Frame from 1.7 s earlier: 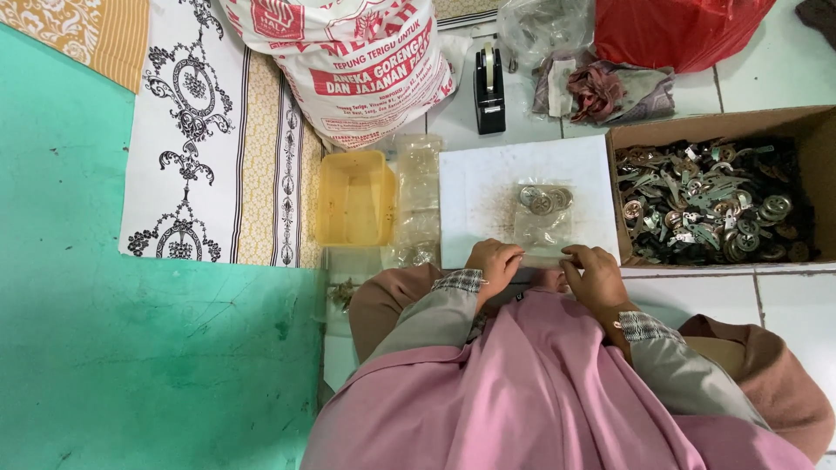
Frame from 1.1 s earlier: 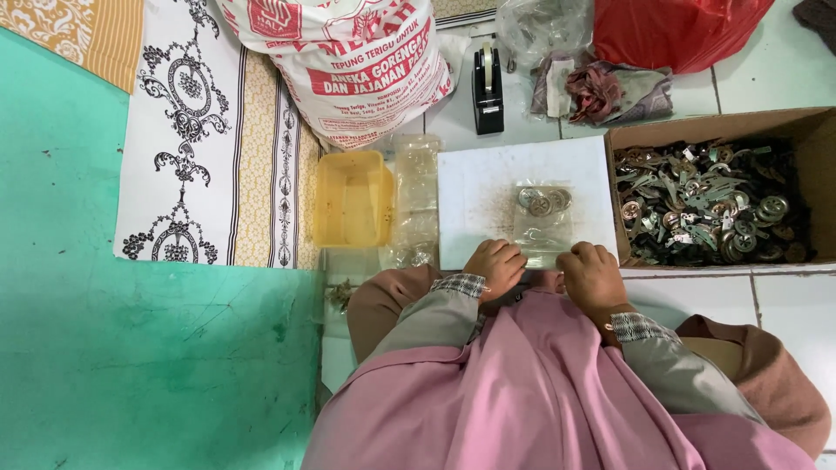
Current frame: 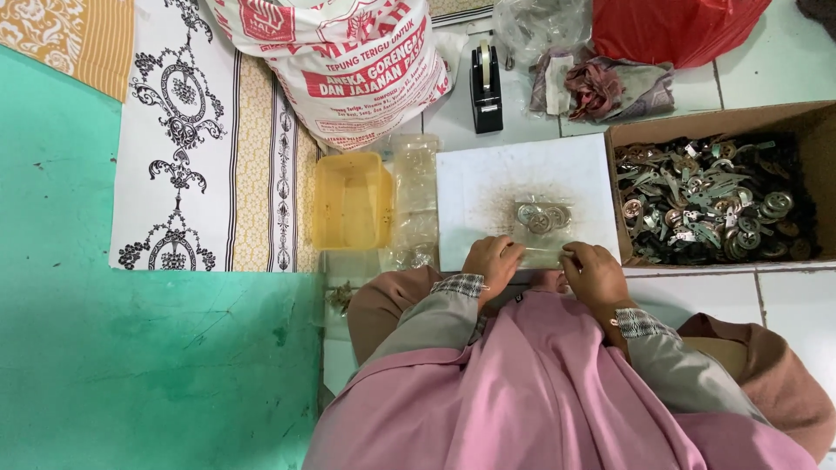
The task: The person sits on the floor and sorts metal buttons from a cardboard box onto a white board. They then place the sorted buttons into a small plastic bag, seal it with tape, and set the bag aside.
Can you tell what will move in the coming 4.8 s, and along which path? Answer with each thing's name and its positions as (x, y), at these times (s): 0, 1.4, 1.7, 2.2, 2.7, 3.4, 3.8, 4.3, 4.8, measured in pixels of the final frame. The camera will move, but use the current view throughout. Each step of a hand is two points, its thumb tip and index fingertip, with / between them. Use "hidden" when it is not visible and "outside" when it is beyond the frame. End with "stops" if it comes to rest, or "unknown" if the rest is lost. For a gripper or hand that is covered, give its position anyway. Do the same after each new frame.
small clear plastic bag of metal buttons: (541, 231) (538, 248) (538, 246) (538, 243) (537, 241) (523, 226) stops
left hand: (517, 258)/(522, 249) (528, 281)/(527, 264) (521, 263)/(520, 246) (539, 296)/(544, 265) (534, 284)/(543, 262) (526, 278)/(533, 245) (525, 260)/(529, 239) (524, 259)/(530, 240) (522, 262)/(528, 245)
right hand: (563, 258)/(566, 246) (563, 271)/(560, 263) (559, 261)/(561, 252) (561, 252)/(564, 244) (533, 292)/(546, 247) (528, 277)/(534, 229) (535, 256)/(541, 223) (505, 115)/(506, 111) (486, 101)/(489, 108)

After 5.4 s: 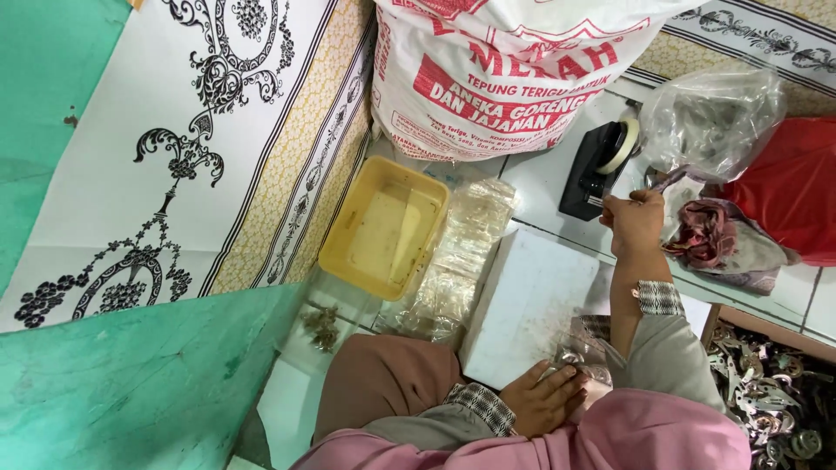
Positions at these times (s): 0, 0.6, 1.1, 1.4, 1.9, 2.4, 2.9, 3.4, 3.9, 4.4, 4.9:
small clear plastic bag of metal buttons: (584, 360) (577, 355) (580, 371) (587, 377) (584, 370) (584, 366) (592, 372) (596, 382) (598, 386) (599, 389) (593, 380)
piece of clear tape: hidden (592, 216) (608, 254) (632, 365) (592, 389) (590, 382) hidden hidden hidden hidden hidden
left hand: (572, 408)/(587, 389) (575, 414)/(588, 391) (572, 397)/(587, 387) (564, 413)/(588, 397) (563, 409)/(587, 396) (557, 418)/(589, 394) (578, 401)/(603, 384) (572, 399)/(600, 377) (575, 405)/(603, 378) (575, 406)/(602, 385) (569, 396)/(580, 383)
right hand: (606, 194)/(632, 193) (590, 213)/(615, 207) (611, 252)/(633, 250) (644, 362)/(664, 358) (611, 399)/(622, 393) (608, 389)/(620, 383) (606, 384)/(619, 380) (610, 395)/(619, 387) (581, 413)/(596, 388) (582, 413)/(600, 383) (592, 412)/(603, 394)

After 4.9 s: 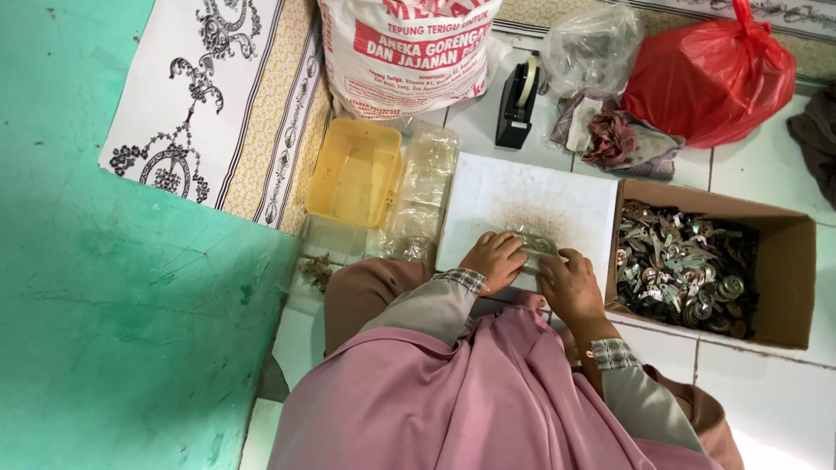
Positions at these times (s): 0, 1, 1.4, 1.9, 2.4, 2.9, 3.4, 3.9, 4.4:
small clear plastic bag of metal buttons: (534, 248) (442, 232) (355, 192) (358, 199) (357, 214) (357, 201) stops
left hand: (521, 270)/(526, 256) (424, 232)/(431, 225) (335, 189)/(338, 190) (342, 188)/(343, 192) (351, 208)/(346, 217) (408, 268)/(404, 243) (537, 315)/(552, 285) (567, 303)/(581, 283) (576, 253)/(582, 238)
right hand: (540, 276)/(545, 259) (454, 235)/(453, 229) (366, 190)/(366, 186) (370, 199)/(374, 201) (370, 211)/(369, 220) (416, 256)/(413, 252) (555, 298)/(549, 297) (577, 291)/(573, 296) (624, 209)/(630, 199)

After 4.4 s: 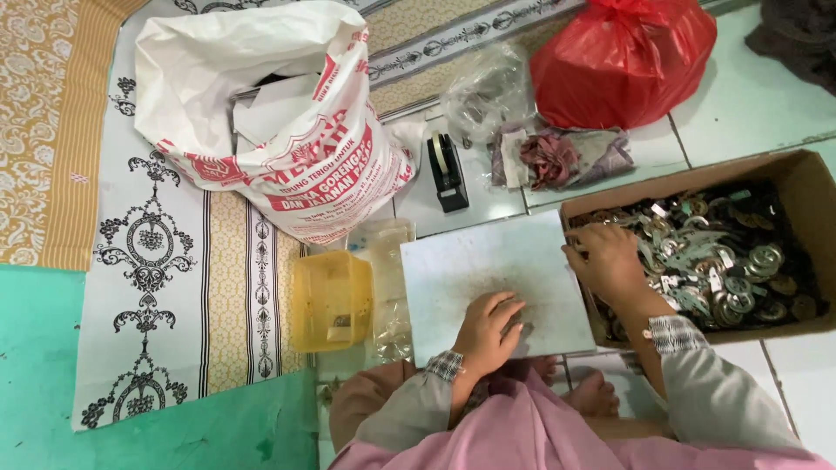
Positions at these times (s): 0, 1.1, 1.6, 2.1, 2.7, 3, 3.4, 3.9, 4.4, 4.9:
dark red cloth rag: (549, 158) (488, 315) (470, 330) (488, 355) (482, 369) (488, 367) (488, 363) (494, 366) (491, 378) (506, 373)
left hand: (520, 322)/(522, 302) (456, 354)/(459, 336) unknown
right hand: (566, 247)/(568, 234) (494, 341)/(496, 320) (474, 415)/(454, 383) (484, 424)/(486, 417) (486, 447)/(471, 425) (490, 397)/(500, 409) (488, 409)/(484, 412) (490, 420)/(482, 410) (495, 408)/(493, 418) (497, 423)/(485, 399)

